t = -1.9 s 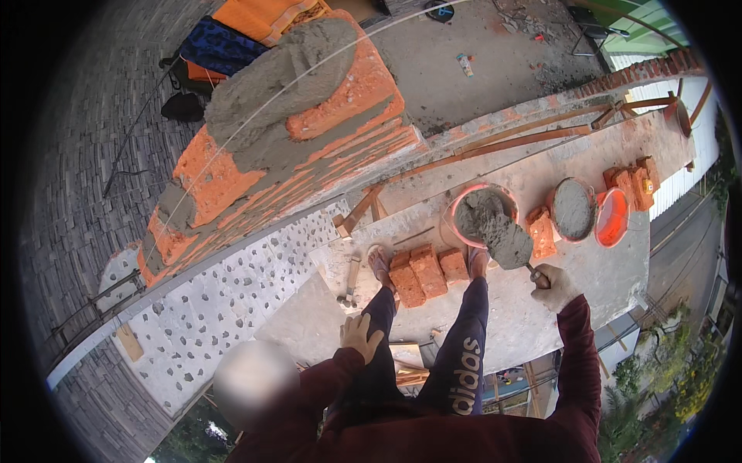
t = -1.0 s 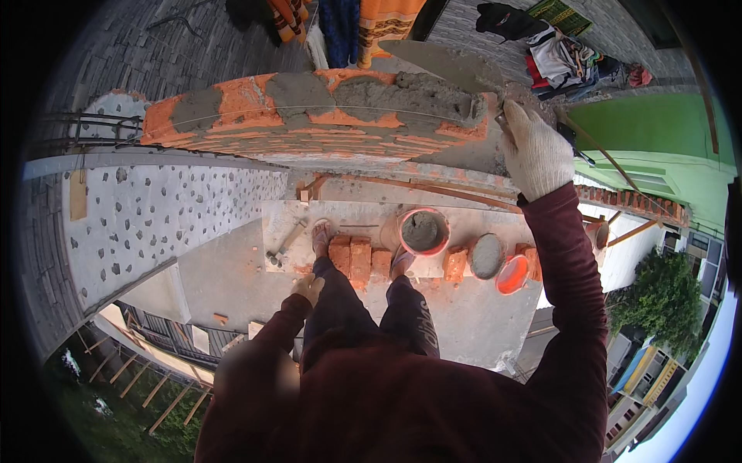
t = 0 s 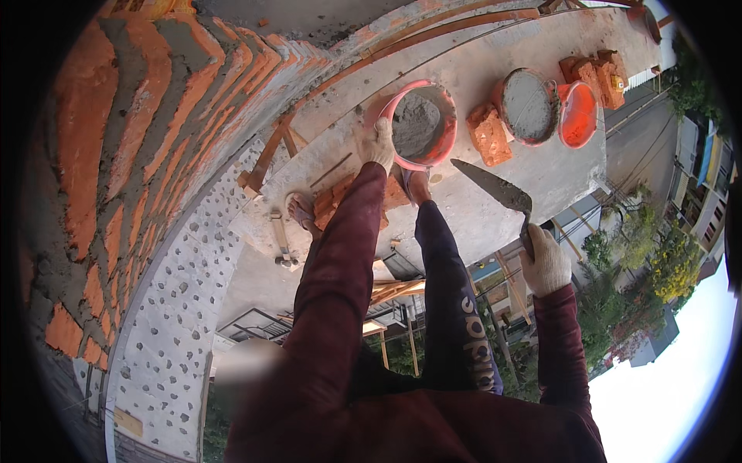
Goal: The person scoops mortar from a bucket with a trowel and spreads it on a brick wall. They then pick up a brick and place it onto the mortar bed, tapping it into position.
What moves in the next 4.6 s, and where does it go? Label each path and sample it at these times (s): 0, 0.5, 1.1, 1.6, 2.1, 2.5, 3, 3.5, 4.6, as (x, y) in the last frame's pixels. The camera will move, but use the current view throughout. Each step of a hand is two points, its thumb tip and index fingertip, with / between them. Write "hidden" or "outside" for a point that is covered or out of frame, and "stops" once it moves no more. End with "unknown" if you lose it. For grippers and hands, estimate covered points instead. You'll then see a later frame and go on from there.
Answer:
steel trowel with wooden handle: (511, 197) (268, 259) (206, 392) (200, 449) hidden hidden hidden (108, 338) (209, 419)
pinkish-red mortar bucket: (417, 125) (244, 370) outside outside (162, 450) (180, 424) (170, 416) (186, 415) outside
left hand: (381, 119)/(384, 127) (188, 356)/(222, 315) (166, 442)/(174, 415) (176, 446)/(179, 424) (174, 422)/(172, 399) (192, 408)/(198, 386) (180, 395)/(188, 378) (191, 407)/(194, 384) outside/(160, 441)
right hand: (526, 250)/(530, 233) (347, 289)/(332, 271) (256, 422)/(249, 407) outside unknown

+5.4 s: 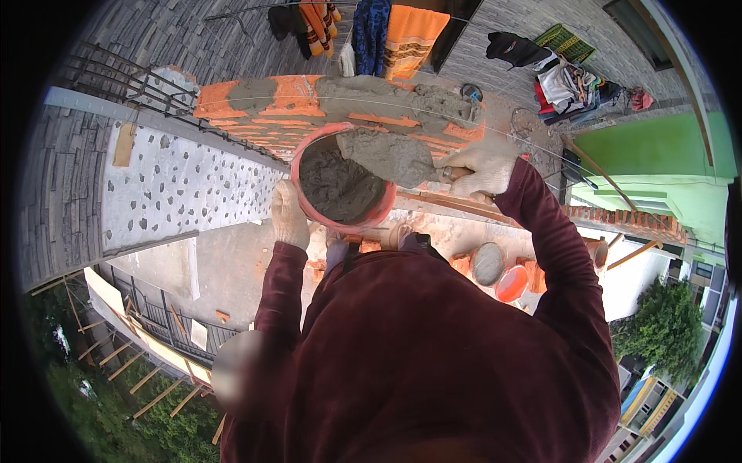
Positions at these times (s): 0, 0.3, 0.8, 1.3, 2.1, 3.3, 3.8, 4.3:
steel trowel with wooden handle: (406, 162) (453, 97) (434, 96) (492, 119) (393, 186) (419, 183) (501, 113) (511, 189)
pinkish-red mortar bucket: (342, 177) (333, 189) (328, 197) (341, 188) (377, 178) (358, 181) (337, 198) (312, 198)
left hand: (281, 182)/(300, 186) (279, 192)/(298, 194) (276, 200)/(290, 197) (285, 184)/(303, 193) (318, 148)/(333, 166) (295, 184)/(314, 189) (279, 207)/(295, 211) (255, 205)/(270, 206)
right hand: (455, 187)/(452, 178) (489, 127)/(493, 120) (460, 99)/(472, 108) (522, 128)/(537, 141) (426, 210)/(423, 198) (471, 216)/(464, 209) (527, 144)/(529, 135) (525, 221)/(521, 227)

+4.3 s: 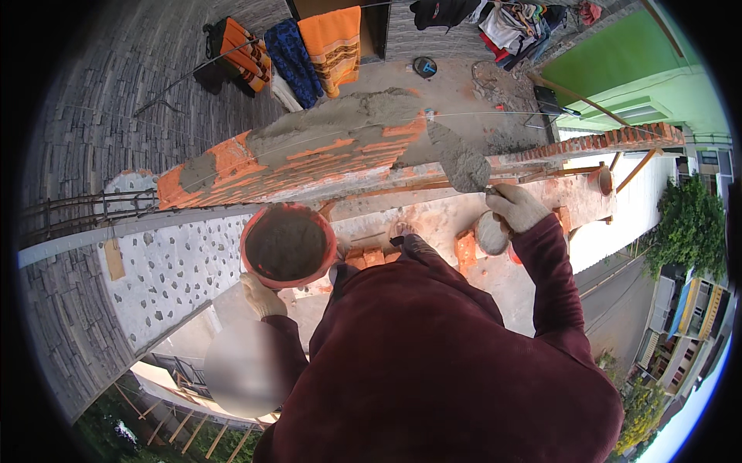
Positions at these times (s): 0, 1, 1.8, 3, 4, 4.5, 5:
steel trowel with wooden handle: (467, 171) (367, 149) (436, 147) (397, 181) (362, 227) (441, 109) (420, 104)
pinkish-red mortar bucket: (288, 245) (282, 249) (267, 259) (321, 220) (323, 215) (321, 213) (303, 228)
left hand: (239, 273)/(255, 266) (232, 270)/(246, 263) (216, 288)/(226, 277) (262, 230)/(282, 232) (259, 226)/(281, 224) (267, 226)/(286, 226) (249, 249)/(270, 248)
right hand: (492, 200)/(492, 206) (377, 175)/(383, 178) (464, 170)/(466, 168) (432, 223)/(434, 207) (408, 233)/(410, 229) (487, 153)/(491, 150) (472, 140)/(470, 118)

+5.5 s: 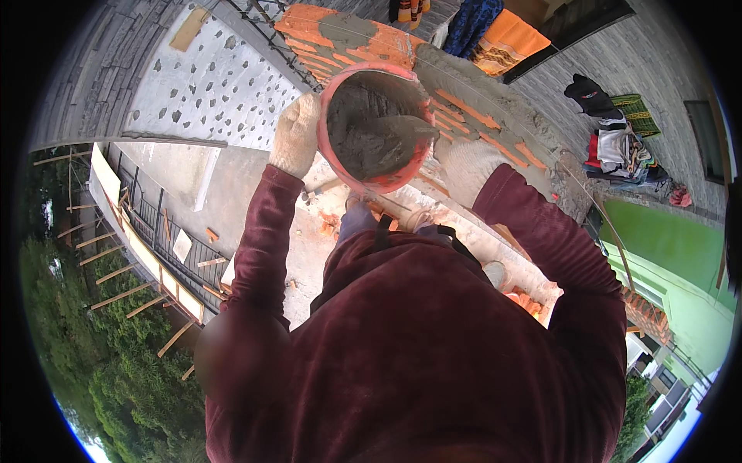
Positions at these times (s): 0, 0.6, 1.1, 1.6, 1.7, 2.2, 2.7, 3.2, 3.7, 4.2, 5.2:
steel trowel with wooden handle: (408, 135) (366, 135) (350, 125) (432, 42) (433, 42) (374, 54) (322, 51) (300, 102) (332, 115) (387, 132) (400, 179)
pinkish-red mortar bucket: (376, 127) (340, 102) (326, 106) (330, 103) (333, 102) (310, 103) (310, 108) (305, 105) (312, 119) (365, 144) (388, 178)
left hand: (311, 95)/(322, 115) (261, 85)/(284, 96) (258, 120)/(274, 122) (273, 112)/(288, 120) (277, 110)/(292, 117) (236, 103)/(259, 107) (215, 94)/(246, 90) (206, 89)/(241, 82) (225, 109)/(249, 104) (307, 126)/(320, 138) (380, 167)/(375, 172)
right hand: (452, 168)/(454, 151) (408, 158)/(424, 150) (399, 143)/(388, 134) (464, 73)/(468, 74) (464, 71)/(469, 61) (433, 89)/(420, 63) (372, 79)/(362, 55) (357, 114)/(354, 100) (388, 128)/(383, 113) (413, 159)/(417, 149) (413, 192)/(416, 189)

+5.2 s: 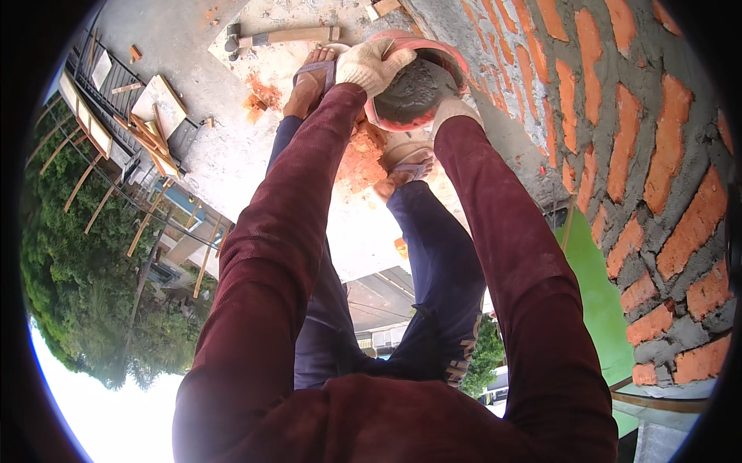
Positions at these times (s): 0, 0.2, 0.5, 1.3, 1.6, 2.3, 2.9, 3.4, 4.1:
steel trowel with wooden handle: (429, 88) (422, 94) (408, 103) (428, 91) (413, 91) (420, 103) (415, 80) (443, 64) (405, 73)
pinkish-red mortar bucket: (415, 82) (400, 79) (397, 74) (408, 74) (415, 74) (414, 77) (423, 76) (429, 74) (415, 71)
left hand: (413, 56)/(392, 53) (393, 49)/(376, 47) (376, 31)/(369, 37) (380, 28)/(379, 33) (395, 26)/(393, 32) (385, 33)/(385, 42) (394, 23)/(402, 28) (441, 14)/(428, 32) (383, 19)/(390, 24)
right hand: (438, 127)/(445, 121) (434, 128)/(437, 122) (420, 139)/(425, 140) (438, 122)/(429, 136) (413, 106)/(414, 124) (436, 111)/(427, 124) (419, 87)/(406, 99) (480, 77)/(481, 62) (430, 100)/(408, 98)

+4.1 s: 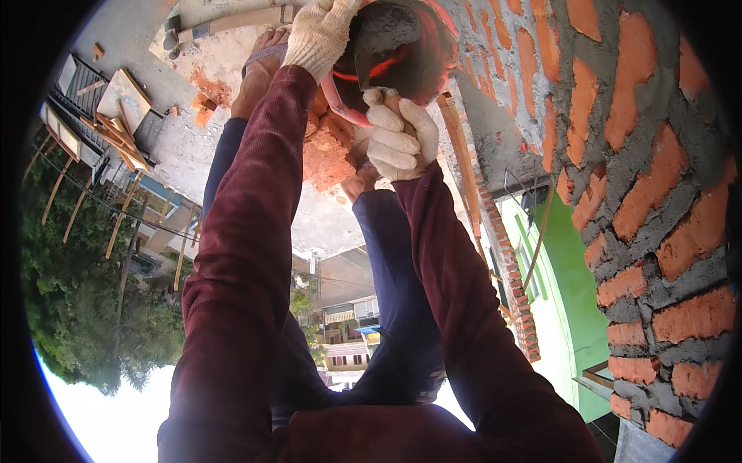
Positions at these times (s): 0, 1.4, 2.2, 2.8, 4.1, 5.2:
right hand: (405, 98)/(375, 96) outside unknown

